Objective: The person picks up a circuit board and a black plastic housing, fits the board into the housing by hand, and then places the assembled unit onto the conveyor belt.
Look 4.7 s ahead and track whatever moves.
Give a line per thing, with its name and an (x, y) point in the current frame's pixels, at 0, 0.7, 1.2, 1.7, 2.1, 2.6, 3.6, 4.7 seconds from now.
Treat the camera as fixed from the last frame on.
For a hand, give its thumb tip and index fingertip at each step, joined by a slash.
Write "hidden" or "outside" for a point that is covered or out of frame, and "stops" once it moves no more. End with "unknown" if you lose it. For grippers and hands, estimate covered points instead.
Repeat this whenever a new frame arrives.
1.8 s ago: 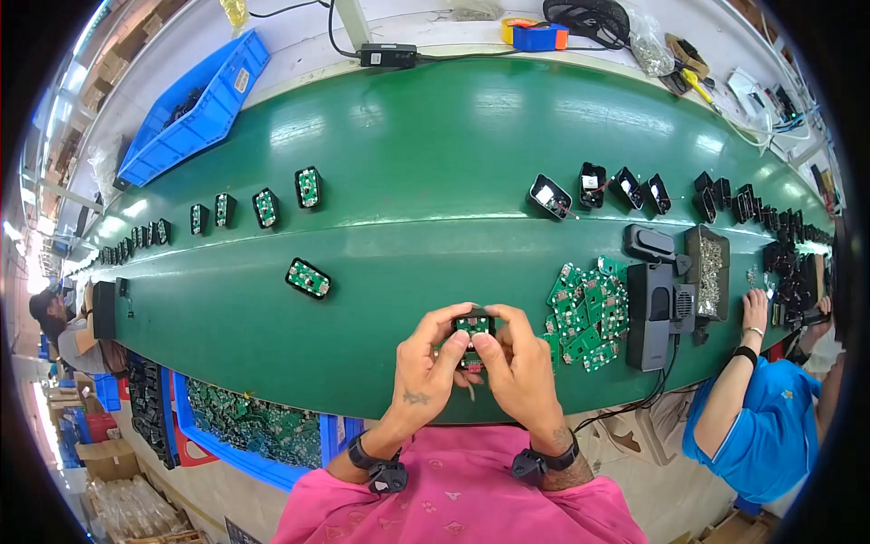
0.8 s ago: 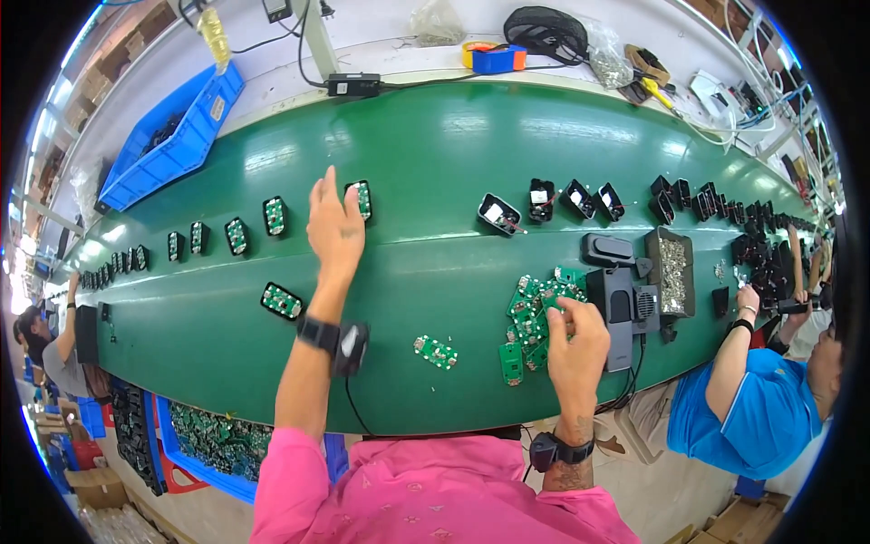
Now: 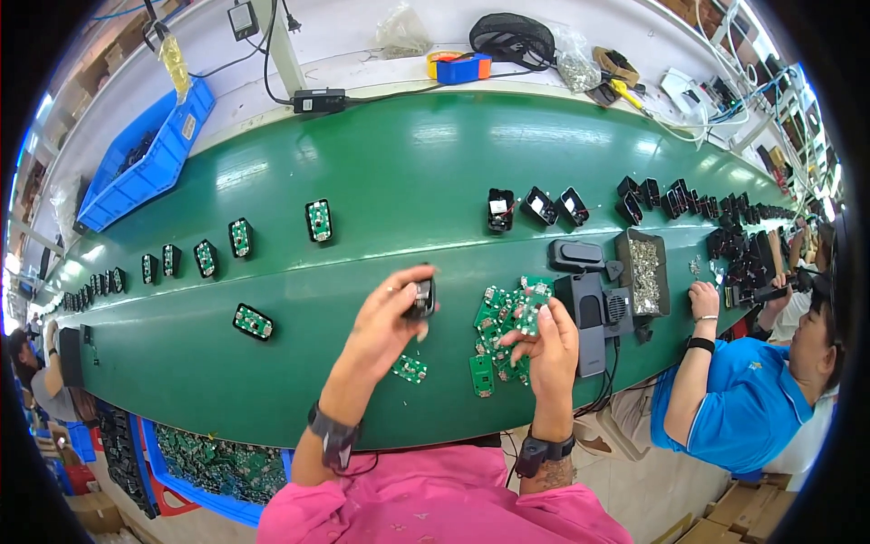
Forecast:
black plastic housing: (420, 296) (416, 332) (419, 335) (420, 347) (421, 348) (423, 354) (422, 357) (402, 350)
green circuit board: (531, 310) (434, 355) (426, 383) (480, 336) (437, 362) (432, 359) (418, 362) (420, 365)
left hand: (412, 286)/(431, 271) (428, 359)/(447, 325) (431, 361)/(448, 328) (435, 359)/(442, 352) (420, 360)/(432, 351) (441, 377)/(426, 321) (430, 371)/(430, 332) (406, 379)/(423, 338)
right hand: (541, 309)/(531, 296) (449, 353)/(448, 341) (443, 374)/(441, 373) (496, 328)/(491, 333) (452, 353)/(450, 352) (444, 353)/(452, 340) (430, 368)/(430, 360) (428, 377)/(433, 375)

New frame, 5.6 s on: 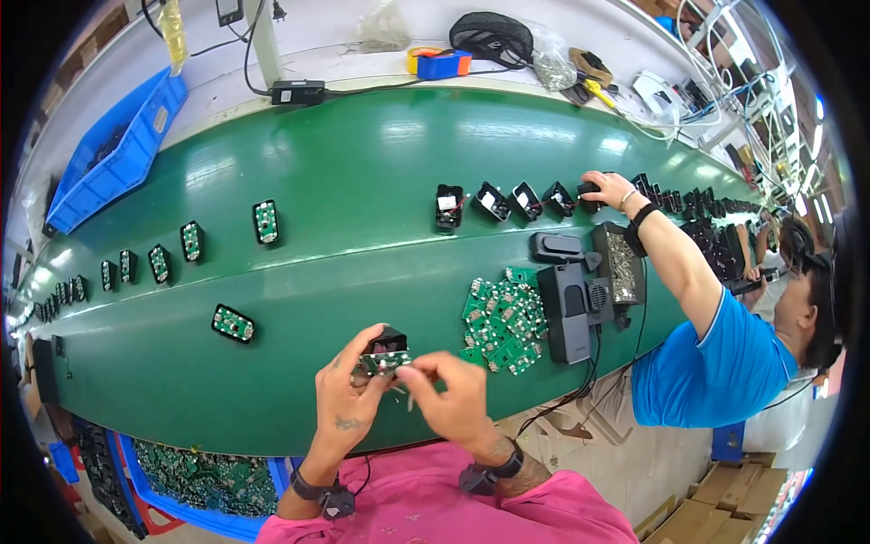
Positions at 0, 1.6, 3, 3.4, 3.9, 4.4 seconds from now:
black plastic housing: (386, 350) (387, 349) (301, 221) stops
black plastic housing: (449, 207) (449, 207) (415, 204) (347, 313) (356, 358) (365, 363)
green circuit board: (387, 362) (387, 349) (301, 221) stops
left hand: (389, 374)/(382, 328) (379, 346)/(378, 323) (428, 230)/(410, 180) (356, 327)/(351, 284) (367, 361)/(375, 355) (370, 372)/(379, 358)
right hand: (403, 372)/(411, 367) (396, 351)/(393, 313) (477, 339)/(480, 318) (401, 372)/(389, 343) (410, 358)/(402, 338) (398, 347)/(392, 342)

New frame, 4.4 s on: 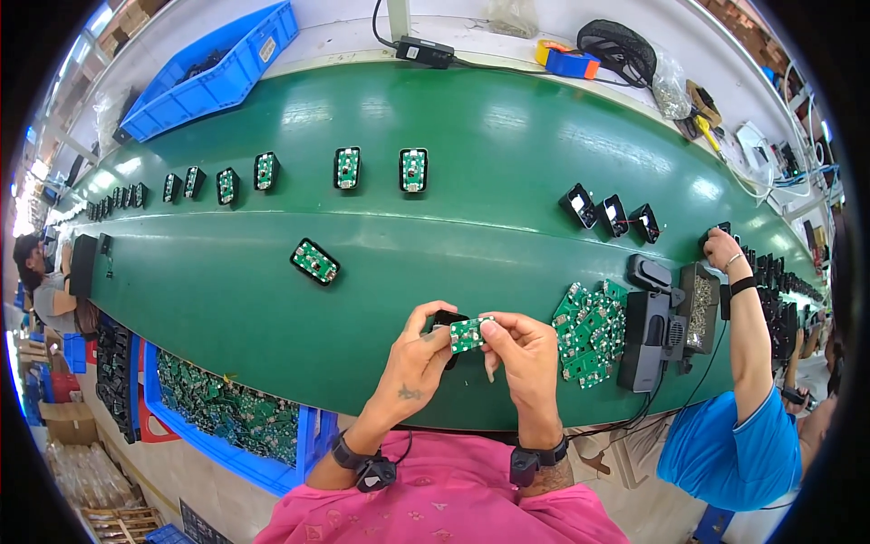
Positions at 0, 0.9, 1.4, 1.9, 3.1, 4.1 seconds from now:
black plastic housing: (446, 335) (441, 339) (447, 346) (463, 345) (449, 337) (438, 343)
green circuit board: (470, 335) (491, 333) (462, 356) (447, 354) (448, 359) (441, 354)
left hand: (446, 345)/(460, 332) (454, 342)/(453, 337) (458, 362)/(462, 336) (459, 359)/(459, 316) (436, 367)/(455, 332) (435, 369)/(433, 315)
right hand: (485, 326)/(478, 320) (489, 345)/(485, 342) (479, 349)/(480, 343) (470, 354)/(470, 341) (456, 379)/(460, 377) (455, 359)/(455, 357)

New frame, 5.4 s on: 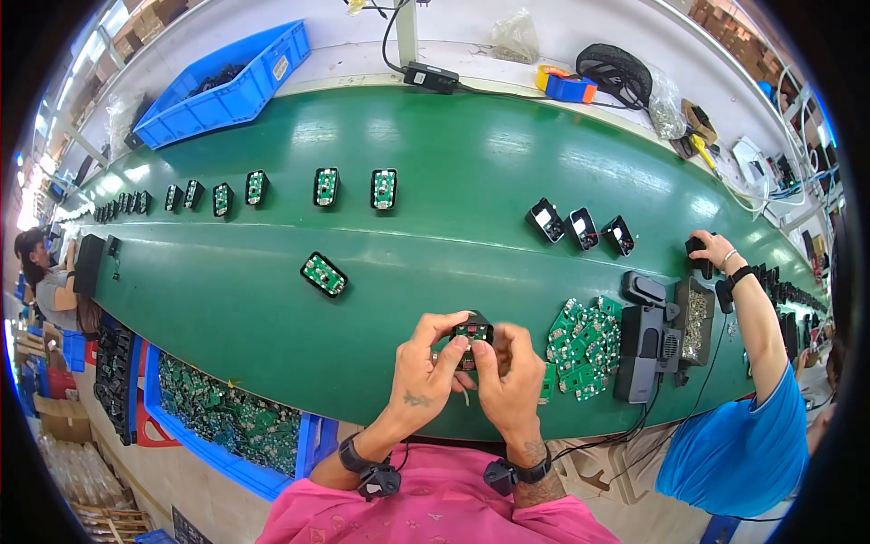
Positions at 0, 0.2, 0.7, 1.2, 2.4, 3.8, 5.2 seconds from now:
black plastic housing: (470, 340) (470, 340) (443, 219) (415, 177) stops
black plastic housing: (545, 220) (545, 220) (545, 220) (545, 220) (471, 346) (485, 352) (467, 341)
green circuit board: (470, 340) (470, 338) (443, 219) (415, 177) stops
green circuit board: (546, 382) (546, 382) (545, 381) (544, 380) (499, 347) (473, 358) (467, 362)
left hand: (461, 340)/(461, 314) (464, 337)/(461, 315) (430, 214)/(429, 199) (541, 252)/(502, 191) (473, 359)/(482, 349) (487, 368)/(484, 323) (460, 372)/(479, 331)
right hand: (478, 345)/(487, 337) (473, 338)/(479, 308) (502, 336)/(514, 309) (537, 391)/(556, 387) (510, 355)/(505, 334) (482, 366)/(482, 357) (479, 375)/(483, 373)

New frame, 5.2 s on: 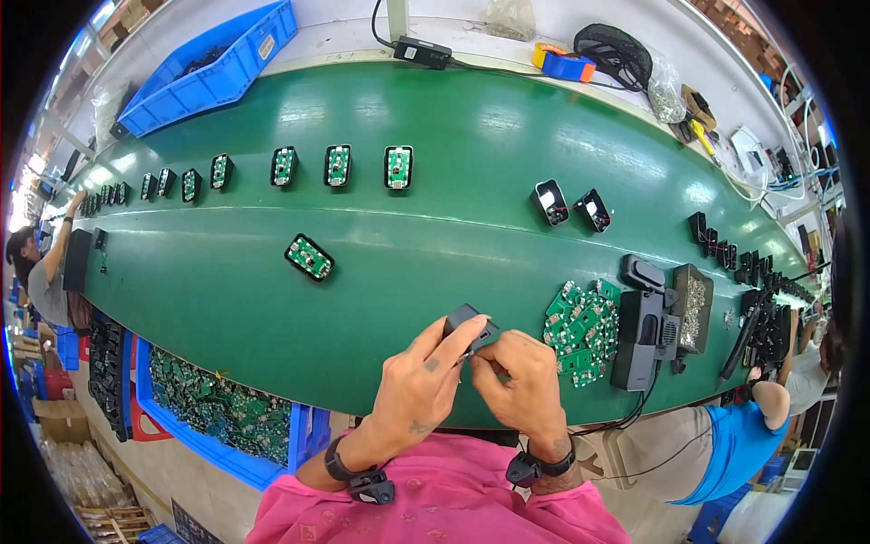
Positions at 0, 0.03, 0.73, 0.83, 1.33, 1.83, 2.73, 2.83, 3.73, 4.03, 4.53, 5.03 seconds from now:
black plastic housing: (470, 329) (474, 328) (462, 303) (461, 299) (477, 301) (462, 302) (446, 264) (437, 235) (473, 133) stops
black plastic housing: (551, 203) (551, 203) (551, 203) (551, 203) (551, 203) (551, 203) (551, 203) (551, 203) (539, 165) (498, 206) (474, 266) (470, 280)
green circuit board: (469, 351) (473, 349) (467, 318) (468, 315) (475, 308) (464, 301) (446, 264) (437, 235) (473, 133) stops
green circuit board: hidden hidden hidden hidden hidden hidden hidden hidden hidden (553, 294) (537, 285) (505, 298)
left hand: (461, 360)/(482, 317) (460, 359)/(483, 318) (459, 317)/(448, 260) (457, 313)/(447, 254) (449, 288)/(458, 250) (448, 295)/(450, 264) (428, 240)/(429, 223) (425, 223)/(428, 202) (531, 181)/(528, 133) (496, 214)/(491, 176) (491, 284)/(501, 283) (478, 306)/(489, 293)
right hand: (481, 362)/(485, 360) (482, 361)/(485, 359) (469, 320)/(471, 310) (468, 321)/(468, 308) (477, 311)/(478, 322) (462, 298)/(469, 308) (455, 287)/(460, 267) (443, 313)/(447, 300) (540, 303)/(565, 282) (539, 307)/(557, 296) (548, 290)/(544, 270) (520, 297)/(516, 286)

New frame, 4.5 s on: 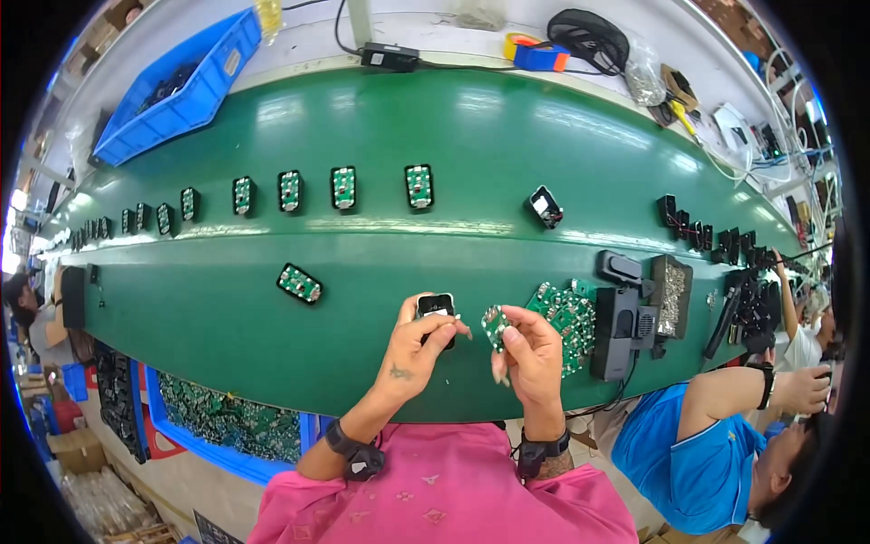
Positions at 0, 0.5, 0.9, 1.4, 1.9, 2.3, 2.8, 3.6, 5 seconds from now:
black plastic housing: (436, 317) (433, 329) (462, 336) (435, 319) (411, 312) (445, 334) (443, 338) (441, 329) (421, 317)
green circuit board: (496, 328) (466, 344) (466, 344) (430, 321) (422, 318) (461, 350) (449, 357) hidden (418, 327)
left hand: (453, 332)/(463, 329) (443, 352)/(452, 341) (461, 362)/(457, 311) (439, 339)/(438, 301) (421, 326)/(419, 290) (442, 355)/(439, 311) (438, 364)/(442, 323) (436, 342)/(446, 307) (431, 326)/(427, 286)
right hand: (506, 332)/(503, 313) (479, 342)/(476, 332) (475, 345)/(479, 324) (437, 332)/(437, 322) (429, 341)/(435, 337) (464, 373)/(468, 371) (464, 373)/(469, 372) (460, 354)/(468, 356) (432, 341)/(432, 344)

